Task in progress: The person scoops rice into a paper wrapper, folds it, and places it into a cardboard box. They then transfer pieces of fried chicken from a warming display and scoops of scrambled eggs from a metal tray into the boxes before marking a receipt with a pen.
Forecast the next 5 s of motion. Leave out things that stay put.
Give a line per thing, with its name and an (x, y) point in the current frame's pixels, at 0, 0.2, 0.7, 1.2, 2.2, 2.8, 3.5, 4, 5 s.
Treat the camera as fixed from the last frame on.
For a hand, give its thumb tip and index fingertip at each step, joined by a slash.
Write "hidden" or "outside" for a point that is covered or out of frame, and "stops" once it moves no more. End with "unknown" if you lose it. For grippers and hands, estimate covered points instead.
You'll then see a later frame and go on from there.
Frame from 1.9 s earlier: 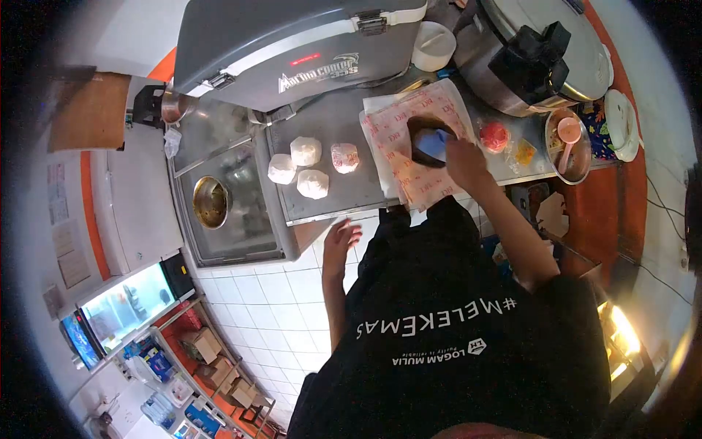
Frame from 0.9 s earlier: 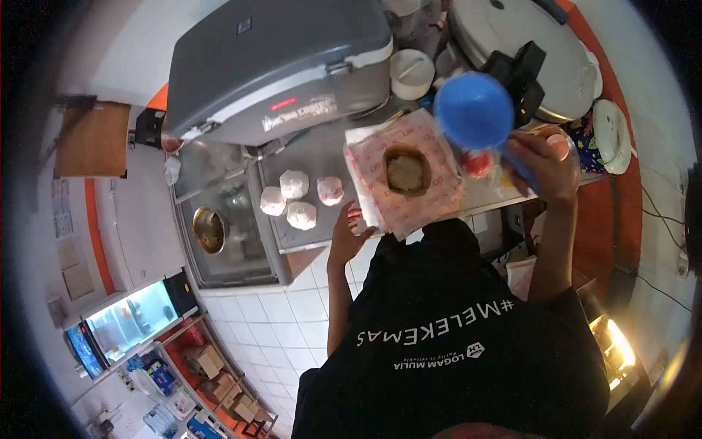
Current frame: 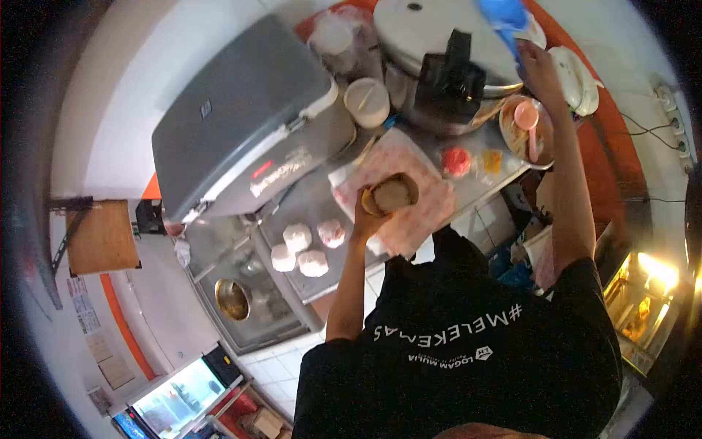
blue plastic rice scoop: (505, 15) (501, 127) (396, 197) (405, 211) stops
brown paper rice box: (391, 195) (372, 210) (329, 270) (484, 346) (548, 387) (556, 376) stops
white and red takeaway box: hidden hidden hidden (557, 423) (558, 408) stops
left hand: (394, 214)/(372, 185) (380, 229)/(355, 203) (345, 287)/(312, 259) (467, 358)/(489, 332) (536, 391)/(556, 375) (539, 383)/(550, 371) outside/(571, 437) outside outside
right hand: (518, 48)/(511, 49) (513, 151)/(509, 150) (414, 214)/(418, 196) (476, 368)/(481, 361) (552, 396)/(551, 396) (571, 418)/(571, 417) outside outside outside/(574, 432)

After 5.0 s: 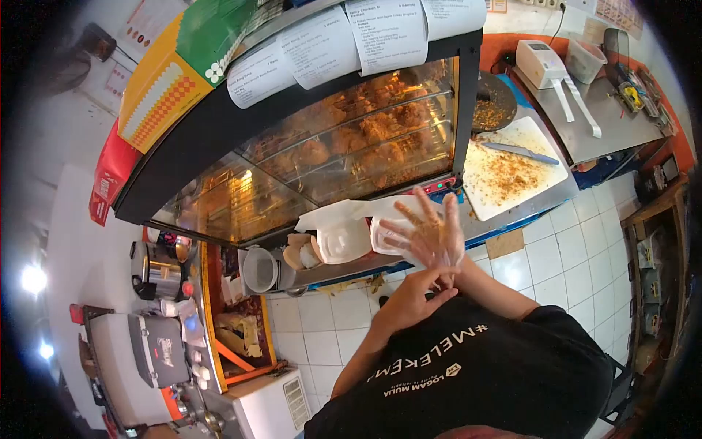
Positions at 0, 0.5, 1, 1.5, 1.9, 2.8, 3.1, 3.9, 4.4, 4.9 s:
sliding glass door: (236, 200) (232, 194) (264, 183) (293, 169) stops
fried chicken piece: hidden hidden hidden hidden (272, 157) (357, 242) stops
fried chicken piece: hidden hidden hidden hidden hidden hidden hidden hidden (248, 213) (422, 223)
left hand: (449, 285)/(448, 272) (194, 209)/(188, 221) (241, 191)/(222, 198) (302, 324)/(295, 307) (291, 337)/(287, 328) (293, 322)/(291, 312) (291, 320)/(290, 309) (293, 326)/(290, 317) (292, 322)/(289, 311) (308, 326)/(304, 314)
right hand: (454, 196)/(414, 188) (473, 229)/(451, 225) (388, 242)/(371, 234) (240, 192)/(247, 168) (268, 161)/(274, 149) (357, 234)/(361, 225) (295, 232)/(288, 222) (274, 180)/(262, 164) (264, 208)/(249, 194) (429, 230)/(431, 221)

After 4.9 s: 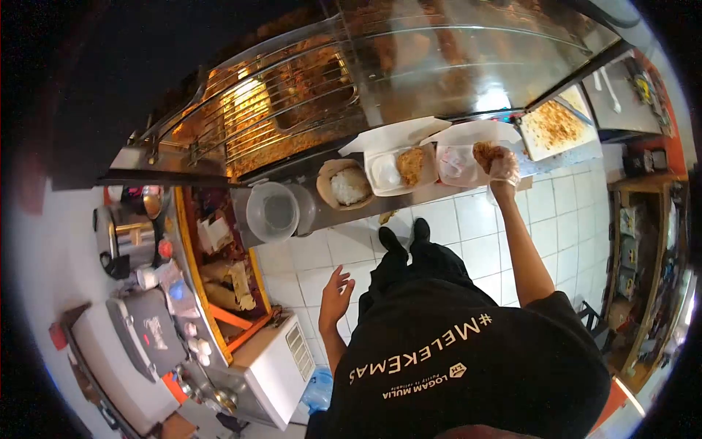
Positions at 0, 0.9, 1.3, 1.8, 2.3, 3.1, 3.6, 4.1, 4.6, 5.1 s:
small fried chicken bits: hidden hidden hidden hidden hidden (172, 126) (293, 164) (346, 187) stops
left hand: (353, 281)/(341, 265) (299, 302)/(291, 290) (284, 301)/(279, 289) (274, 297)/(269, 285) (263, 292)/(258, 280) (263, 287)/(257, 274) (265, 292)/(260, 280) (265, 282)/(262, 263) (356, 204)/(341, 170) (522, 179)/(522, 137)
right hand: (494, 164)/(495, 155) (194, 47)/(177, 40) (202, 32)/(192, 21) (165, 59)/(157, 47) (143, 80)/(134, 64) (162, 126)/(138, 118) (293, 177)/(275, 166) (367, 192)/(368, 180) (352, 178)/(385, 152) (529, 193)/(538, 177)

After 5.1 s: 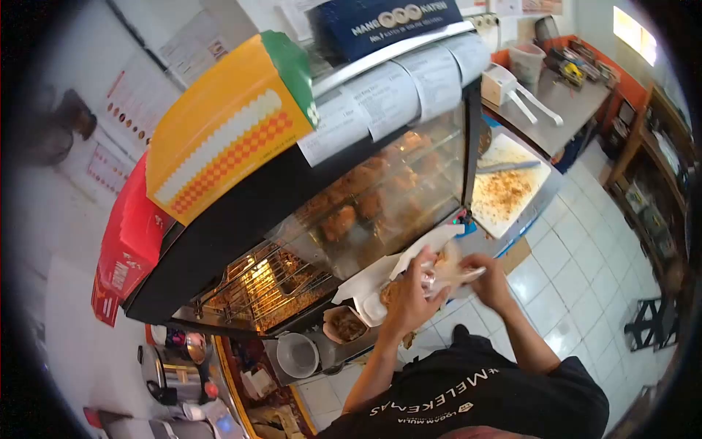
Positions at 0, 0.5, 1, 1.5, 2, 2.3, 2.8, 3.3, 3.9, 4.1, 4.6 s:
brown paper rice box: (344, 325) (344, 325) (344, 325) (344, 325) (340, 322) (342, 323) (359, 318) (459, 272) (564, 137) (563, 104) (548, 91)
white and red takeaway box: (378, 296) (378, 296) (378, 296) (378, 296) (378, 296) (379, 301) (393, 292) (520, 221) (594, 121) (590, 102) (558, 97)
white and red takeaway box: (439, 255) (439, 255) (439, 255) (439, 255) (437, 268) (438, 270) (456, 264) (555, 202) (624, 134) (617, 116) (576, 102)
sliding glass door: (367, 214) (344, 229) (263, 285) (265, 279) (265, 279) (265, 279) (265, 279) (265, 279) hidden hidden hidden
fried chicken piece: (389, 294) (389, 294) (389, 294) (389, 294) (389, 294) (390, 296) (404, 290) (518, 224) (596, 125) (592, 105) (559, 98)
fried chicken piece: (445, 263) (445, 263) (445, 263) (445, 263) (446, 262) (444, 266) (465, 259) (555, 202) (626, 135) (619, 116) (578, 101)
white paper receipt: (432, 82) (432, 82) (424, 84) (475, 193) (431, 297) (428, 303) (451, 300) (554, 240) (622, 148) (616, 126) (577, 110)
white paper receipt: (332, 130) (332, 130) (332, 130) (334, 158) hidden hidden hidden hidden hidden hidden (565, 93)
left hand: (432, 277)/(418, 250) (356, 235)/(353, 218) (268, 289)/(251, 284) (322, 197)/(290, 180) (358, 318)/(352, 325) (362, 315)/(356, 319) (355, 316)/(351, 317) (468, 265)/(456, 266) (567, 132)/(560, 131) (563, 101)/(558, 100) (549, 89)/(545, 89)
right hand: (467, 277)/(467, 262) (489, 156)/(489, 142) (466, 97)/(470, 93) (501, 198)/(500, 190) (410, 284)/(417, 279) (405, 287)/(411, 285) (431, 278)/(434, 277) (540, 213)/(541, 216) (610, 131)/(612, 135) (604, 110)/(606, 114) (567, 97)/(566, 100)

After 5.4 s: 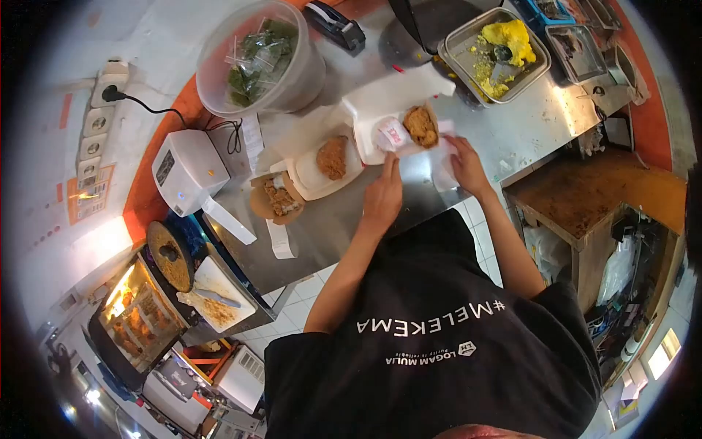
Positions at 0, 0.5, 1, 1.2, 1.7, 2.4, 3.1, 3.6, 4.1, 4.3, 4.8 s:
brown paper rice box: (278, 198) (278, 198) (278, 198) (275, 198) (273, 212) (286, 219) stops
white and red takeaway box: (404, 128) (390, 116) stops
fried chicken piece: (420, 126) (408, 109) stops
small fried chicken bits: (280, 199) (280, 199) (280, 199) (278, 198) (275, 213) (286, 221) stops
white paper receipt: (444, 167) (430, 153) stops
white paper receipt: hidden (381, 208) (363, 227) (338, 226) (317, 222) stops
small clear bag of greens: hidden hidden hidden hidden hidden hidden hidden hidden hidden (217, 116) (319, 177)
small clear bag of greens: hidden hidden hidden hidden hidden hidden hidden hidden hidden (173, 124) (271, 217)
left hand: (398, 181)/(394, 161) (388, 198)/(379, 182) (247, 222)/(234, 230) (246, 203)/(246, 202) (262, 229)/(264, 229) (242, 79)/(227, 65) unknown
right hand: (452, 157)/(447, 140) (408, 203)/(410, 190) (364, 226)/(360, 214) (348, 225)/(332, 215) (334, 226)/(315, 207) (411, 216)/(408, 209) unknown

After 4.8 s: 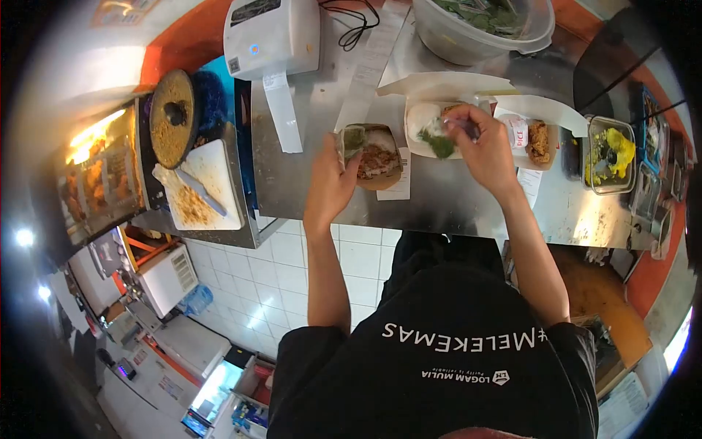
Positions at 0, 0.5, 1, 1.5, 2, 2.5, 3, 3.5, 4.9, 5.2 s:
small clear bag of greens: (438, 138) (441, 106) (441, 106) (441, 106) (441, 106) (441, 106) (441, 106) (441, 106) hidden hidden
small clear bag of greens: (352, 140) (355, 142) (503, 169) (519, 167) (534, 165) (515, 152) (515, 152) (515, 152) hidden hidden
small clear sauce packet: hidden hidden hidden hidden (629, 201) (650, 199) (380, 164) (376, 162) hidden hidden
left hand: (357, 151)/(347, 141) (384, 152)/(352, 138) (521, 165)/(512, 162) (521, 176)/(529, 154) (571, 219)/(579, 196) (520, 232)/(517, 206) (389, 254)/(376, 237) (421, 247)/(416, 244) (570, 227)/(563, 208) (586, 195)/(578, 189)
right hand: (449, 128)/(448, 118) (483, 191)/(482, 172) (532, 172)/(532, 165) (638, 216)/(641, 214) (639, 213)/(639, 216) (651, 212)/(649, 210) (409, 184)/(406, 173) (577, 195)/(575, 187) (665, 122)/(664, 124) (639, 190)/(636, 186)

